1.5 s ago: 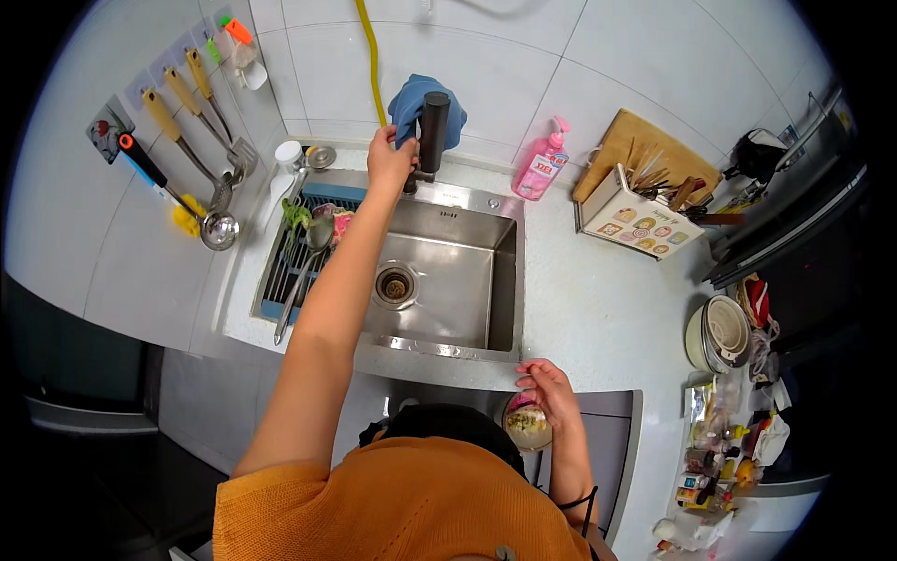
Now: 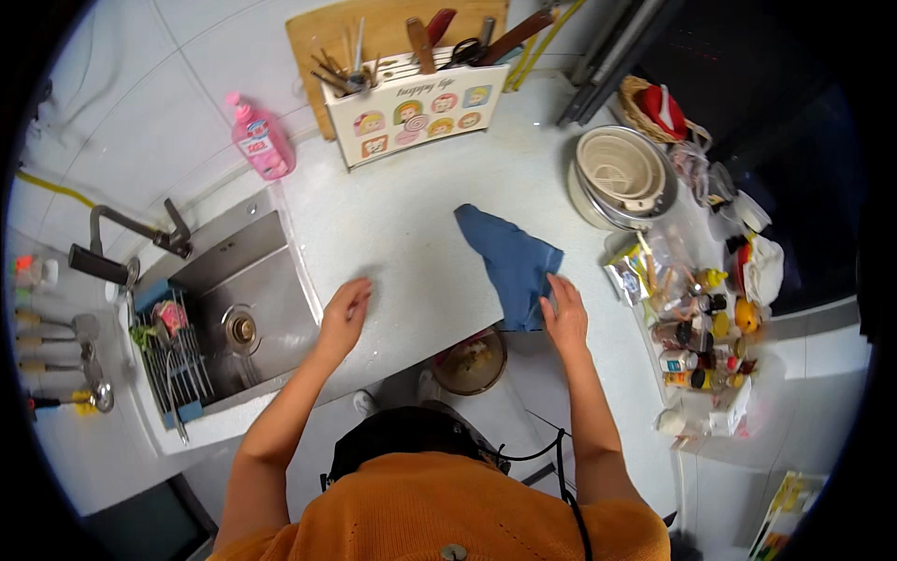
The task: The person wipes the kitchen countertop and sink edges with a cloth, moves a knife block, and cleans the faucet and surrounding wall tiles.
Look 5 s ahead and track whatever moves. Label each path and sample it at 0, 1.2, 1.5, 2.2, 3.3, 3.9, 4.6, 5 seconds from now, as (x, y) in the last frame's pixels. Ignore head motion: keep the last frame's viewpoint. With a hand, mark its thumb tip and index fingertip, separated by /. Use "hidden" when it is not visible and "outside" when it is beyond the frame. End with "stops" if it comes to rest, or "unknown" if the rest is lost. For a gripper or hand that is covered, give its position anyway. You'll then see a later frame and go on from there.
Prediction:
blue cloth: (516, 264) (311, 373) (291, 351) (309, 370) (230, 416) (188, 416) (264, 390) (251, 406)
left hand: (364, 303)/(368, 283) (241, 461)/(243, 455) (233, 467)/(234, 460) (229, 461)/(231, 456) (173, 425)/(162, 414) (162, 425)/(154, 415) (164, 428)/(155, 417) (175, 434)/(165, 423)
right hand: (541, 304)/(552, 278) (288, 340)/(302, 334) (284, 310)/(287, 322) (304, 403)/(297, 380) (221, 402)/(222, 386) (184, 437)/(174, 427) (272, 407)/(258, 389) (234, 408)/(226, 393)

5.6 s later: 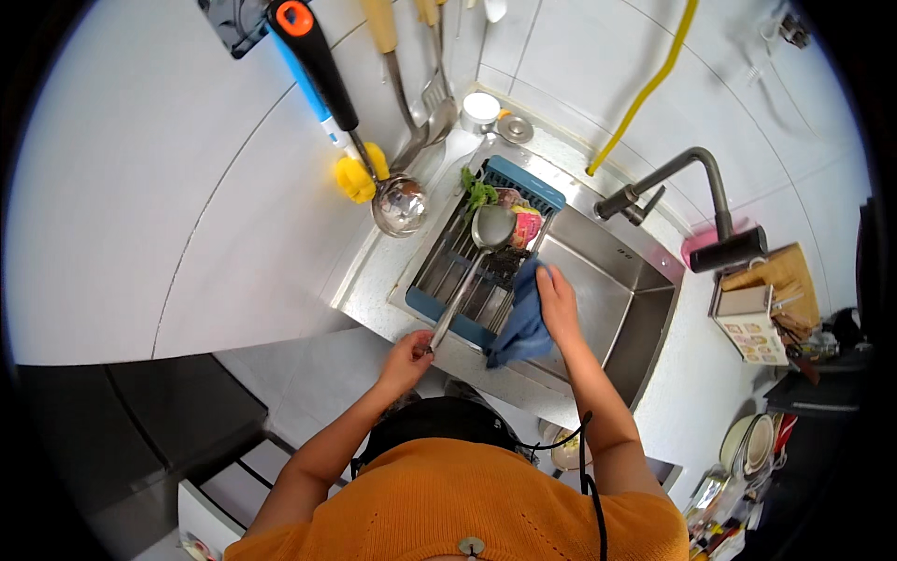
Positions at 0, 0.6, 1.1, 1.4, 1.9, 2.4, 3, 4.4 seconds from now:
blue cloth: (524, 318) (425, 259) (408, 309) (497, 283) (524, 185) (542, 189) (576, 223) (618, 234)
left hand: (431, 356)/(429, 335) (386, 343)/(387, 335) (345, 319)/(350, 314) (378, 307)/(383, 304) (394, 250)/(393, 251) (417, 254)/(419, 250) (488, 311)/(487, 295) (490, 317)/(503, 302)
right hand: (539, 271)/(537, 272) (407, 276)/(387, 263) (400, 342)/(385, 346) (521, 281)/(503, 260) (512, 177)/(511, 157) (526, 176)/(528, 162) (573, 226)/(575, 215) (616, 221)/(626, 200)

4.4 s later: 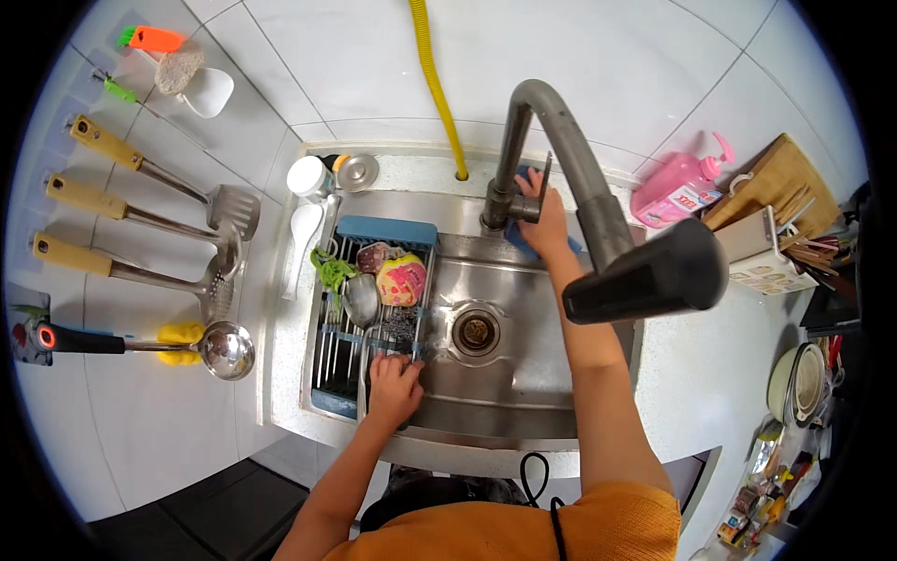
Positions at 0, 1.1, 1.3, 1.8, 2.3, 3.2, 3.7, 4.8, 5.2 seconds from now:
blue cloth: (533, 229) (538, 280) (658, 293) (624, 349) (602, 413) (726, 432) (689, 313) (697, 399) (500, 441)
left hand: (414, 383)/(420, 364) (407, 379)/(412, 368) (408, 378)/(413, 369) (408, 372)/(412, 362) (414, 357)/(418, 350) (436, 392)/(441, 381) (548, 427)/(556, 415) (476, 453)/(480, 443) (401, 476)/(401, 467)
right hand: (522, 214)/(527, 181) (550, 258)/(547, 230) (671, 283)/(681, 261) (625, 364)/(626, 341) (583, 439)/(593, 419) (734, 445)/(744, 433) (668, 331)/(676, 314) (688, 425)/(695, 404) (486, 459)/(473, 441)

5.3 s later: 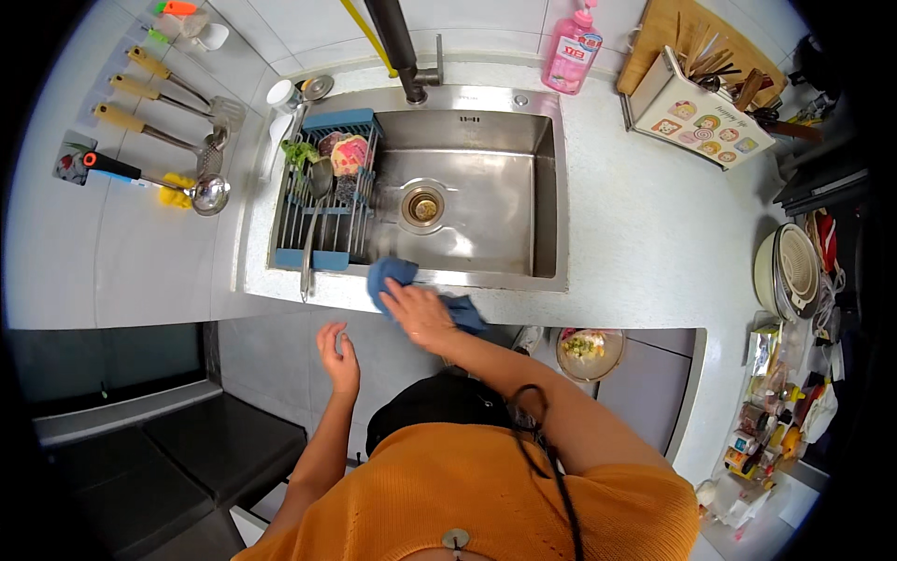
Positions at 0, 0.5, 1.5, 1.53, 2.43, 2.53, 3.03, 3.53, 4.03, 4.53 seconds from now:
blue cloth: (416, 293) (497, 253) (724, 226) (729, 222) (729, 234) (729, 220) (722, 184) (732, 185) (704, 220) (728, 206)
left hand: (344, 337)/(343, 327) (380, 301)/(384, 294) (623, 197)/(624, 198) (626, 196)/(627, 196) (630, 202)/(630, 202) stops
right hand: (404, 315)/(387, 292) (548, 251)/(536, 231) (711, 230)/(721, 219) (715, 226)/(725, 216) (710, 244)/(720, 231) (713, 225)/(724, 213) (708, 190)/(715, 181) (723, 190)/(730, 185) (692, 228)/(699, 219) (714, 208)/(727, 197)

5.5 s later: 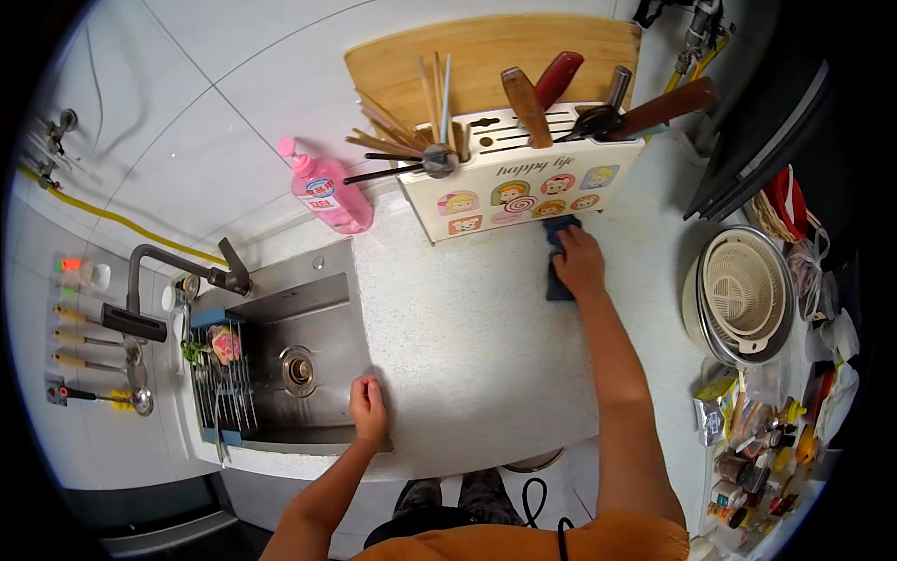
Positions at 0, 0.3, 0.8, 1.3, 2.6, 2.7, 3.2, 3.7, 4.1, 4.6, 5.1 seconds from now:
blue cloth: (562, 255) (510, 281) (408, 266) (406, 392) (543, 299) (583, 295) (527, 350) (503, 392) stops
left hand: (371, 382)/(374, 379) (378, 384)/(381, 381) (379, 387)/(381, 383) (349, 389)/(354, 387) (370, 397)/(370, 396) stops
right hand: (554, 256)/(555, 235) (499, 307)/(492, 282) (403, 282)/(391, 262) (399, 406)/(381, 385) (542, 315)/(548, 289) (580, 306)/(592, 282) (518, 386)/(518, 357) (559, 284)/(552, 268) (563, 167)/(567, 145) (611, 166)/(617, 155) (592, 161)/(604, 138)

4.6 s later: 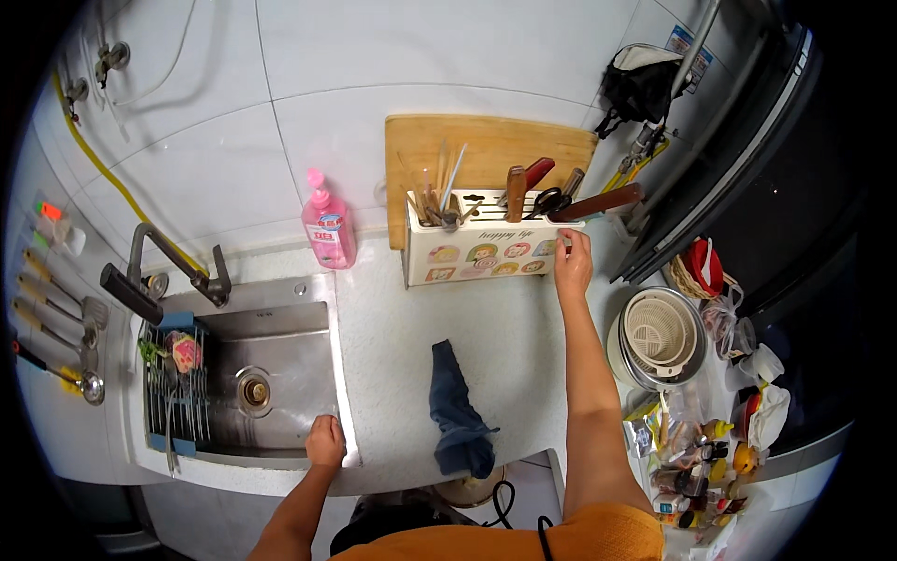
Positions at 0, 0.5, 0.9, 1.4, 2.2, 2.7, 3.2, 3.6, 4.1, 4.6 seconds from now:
white knife block with utensils and cutting board: (489, 237) (490, 237) (489, 239) (511, 254) (514, 258) (498, 279) (509, 341) (529, 370) (536, 391) (531, 394)
left hand: (333, 421)/(332, 423) (334, 422)/(333, 424) (334, 421)/(332, 425) (335, 421)/(332, 425) (334, 419)/(333, 422) (334, 418)/(332, 421) (345, 418)/(343, 420) (349, 417)/(347, 419) (345, 409)/(344, 403) (453, 361)/(443, 329)
right hand: (559, 240)/(564, 233) (545, 235)/(555, 219) (537, 239)/(556, 227) (567, 254)/(585, 241) (561, 258)/(579, 246) (551, 292)/(571, 283) (573, 374)/(594, 367) (602, 403)/(621, 397) (574, 416)/(598, 417) (560, 434)/(580, 437)

